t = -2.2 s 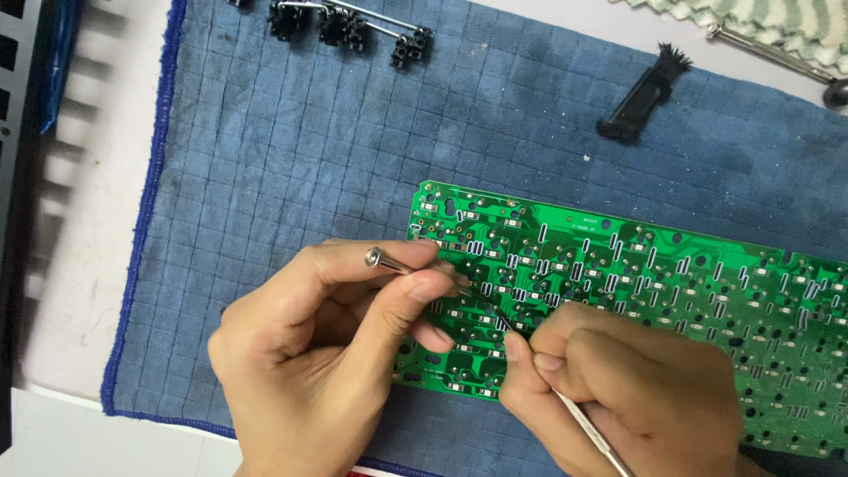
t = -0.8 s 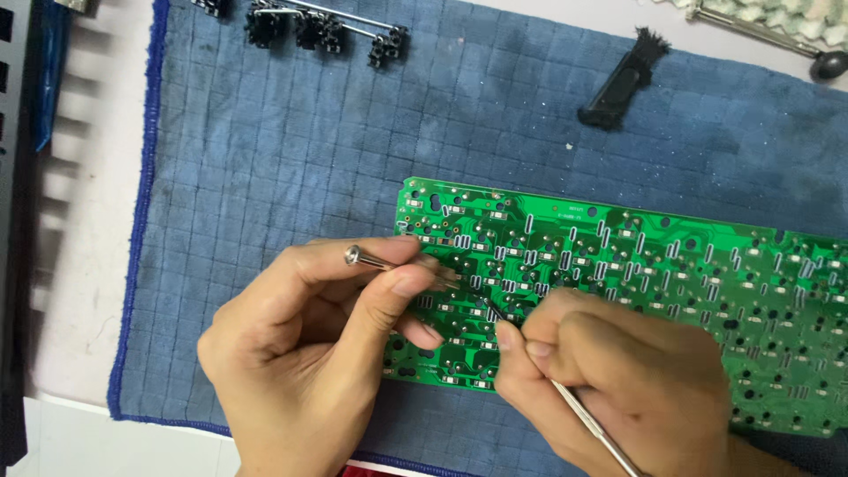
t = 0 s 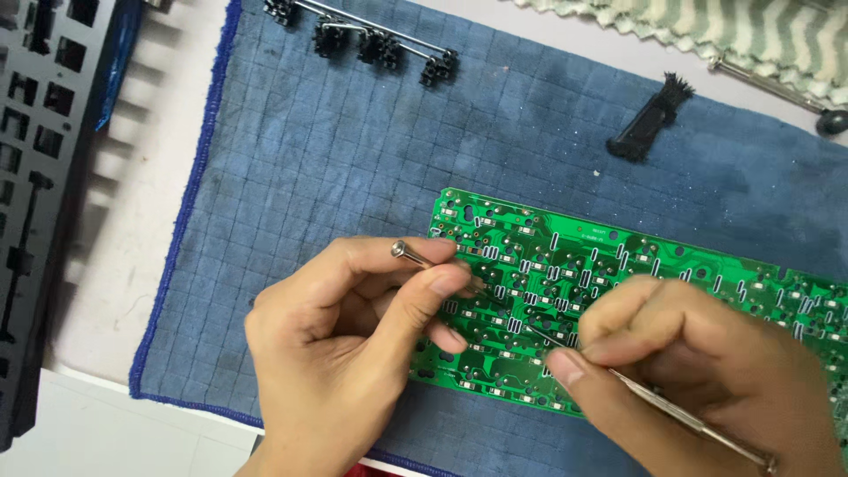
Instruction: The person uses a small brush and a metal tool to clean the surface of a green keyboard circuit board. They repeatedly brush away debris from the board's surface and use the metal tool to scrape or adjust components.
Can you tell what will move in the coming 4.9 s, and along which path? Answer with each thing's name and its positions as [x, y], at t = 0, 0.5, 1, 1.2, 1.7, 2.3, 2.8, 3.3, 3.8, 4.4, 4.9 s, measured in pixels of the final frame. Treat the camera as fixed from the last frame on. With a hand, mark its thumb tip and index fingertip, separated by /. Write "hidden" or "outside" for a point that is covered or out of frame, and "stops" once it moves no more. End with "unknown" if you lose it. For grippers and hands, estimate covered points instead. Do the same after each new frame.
short silver precision screwdriver: [440, 269] [430, 273] [440, 271] [440, 270] [440, 268] [460, 258] [453, 260] [461, 266] [458, 264] [445, 270] [421, 275]
silver precision screwdriver with dark tip: [649, 396] [603, 395] [590, 391] [587, 387] [590, 388] [628, 389] [640, 362] [673, 371] [670, 343] [635, 321] [619, 362]
left hand: [455, 280]/[443, 263] [451, 283]/[440, 261] [457, 279]/[444, 262] [457, 279]/[442, 265] [456, 277]/[444, 261] [479, 265]/[470, 247] [462, 263]/[452, 260] [471, 266]/[467, 250] [466, 269]/[463, 246] [460, 278]/[454, 259] [437, 282]/[423, 276]
right hand: [554, 377]/[603, 392] [514, 345]/[605, 386] [511, 354]/[595, 368] [514, 349]/[599, 371] [511, 347]/[590, 372] [528, 335]/[621, 369] [567, 352]/[571, 351] [588, 361]/[660, 395] [592, 330]/[639, 364] [568, 318]/[569, 293] [539, 322]/[585, 364]

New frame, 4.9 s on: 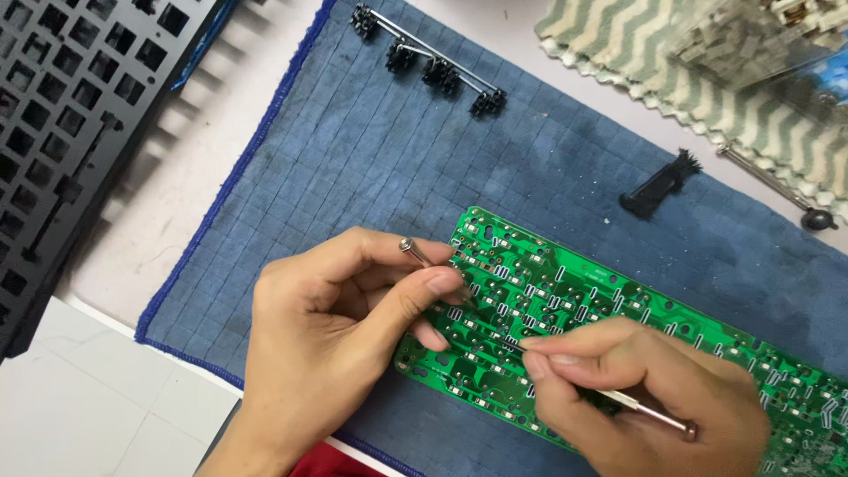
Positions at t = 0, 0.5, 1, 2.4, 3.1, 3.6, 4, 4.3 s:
silver precision screwdriver with dark tip: [596, 386] [589, 400] [582, 403] [642, 314] [641, 354] [596, 405] [580, 406] [577, 398]
right hand: [531, 339]/[567, 382] [521, 354]/[566, 400] [520, 344]/[568, 404] [609, 312]/[604, 277] [575, 330]/[622, 344] [526, 343]/[599, 402] [516, 339]/[607, 403] [522, 341]/[609, 405]

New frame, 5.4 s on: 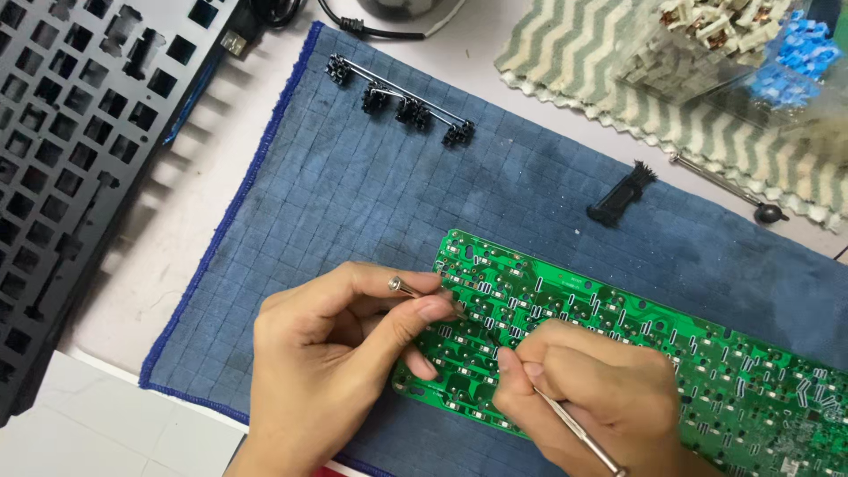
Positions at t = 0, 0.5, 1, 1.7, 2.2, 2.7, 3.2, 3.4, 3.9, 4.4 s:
short silver precision screwdriver: [429, 301] [429, 300] [425, 298] [439, 320] [434, 331] [414, 313] [419, 308] [417, 310] [420, 318] [416, 317]
silver precision screwdriver with dark tip: [558, 409] [556, 408] [618, 371] [714, 228] [662, 408] [570, 414] [658, 291] [673, 348] [627, 385] [632, 352]
small black brush: [620, 195] [620, 195] [620, 195] [621, 195] [551, 324] [560, 277] [568, 234] [553, 276] hidden hidden
left hand: [443, 310]/[434, 295] [441, 310]/[432, 295] [438, 305]/[436, 290] [447, 323]/[444, 310] [432, 325]/[421, 332] [413, 306]/[417, 298] [419, 302]/[418, 295] [418, 304]/[417, 297] [423, 313]/[424, 303] [424, 311]/[421, 307]
right hand: [501, 355]/[569, 397] [497, 356]/[562, 396] [552, 326]/[613, 368] [648, 233]/[713, 268] [570, 398]/[672, 452] [488, 413]/[542, 427] [556, 286]/[612, 304] [549, 330]/[668, 403] [517, 344]/[528, 342] [510, 316]/[522, 312]

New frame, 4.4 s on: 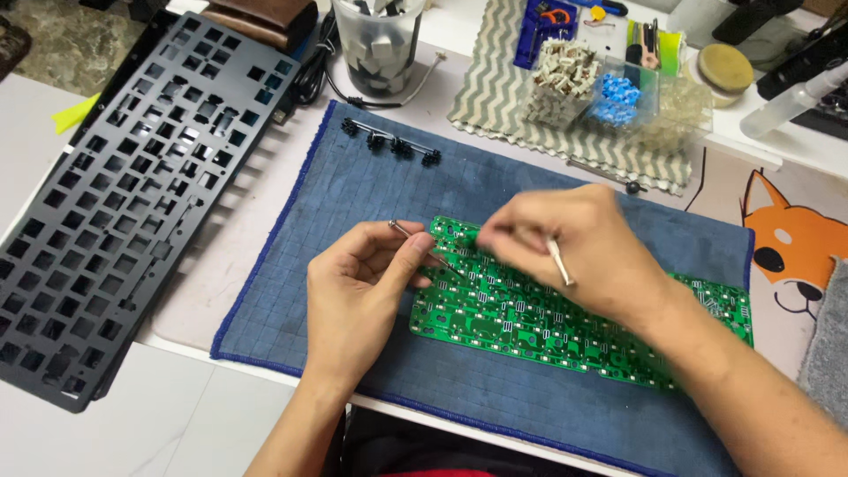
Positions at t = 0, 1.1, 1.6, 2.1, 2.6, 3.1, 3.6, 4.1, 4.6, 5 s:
silver precision screwdriver with dark tip: [550, 242] [572, 282] [557, 270] [552, 294] [541, 286] [515, 308] [500, 311] [503, 322] stops
right hand: [479, 239]/[485, 236] [518, 273]/[531, 266] [508, 269]/[541, 267] [502, 282]/[540, 292] [502, 282]/[526, 279] [468, 290]/[517, 299] [469, 291]/[502, 305] [474, 298]/[505, 309] [476, 300]/[511, 311] [472, 298]/[505, 305]

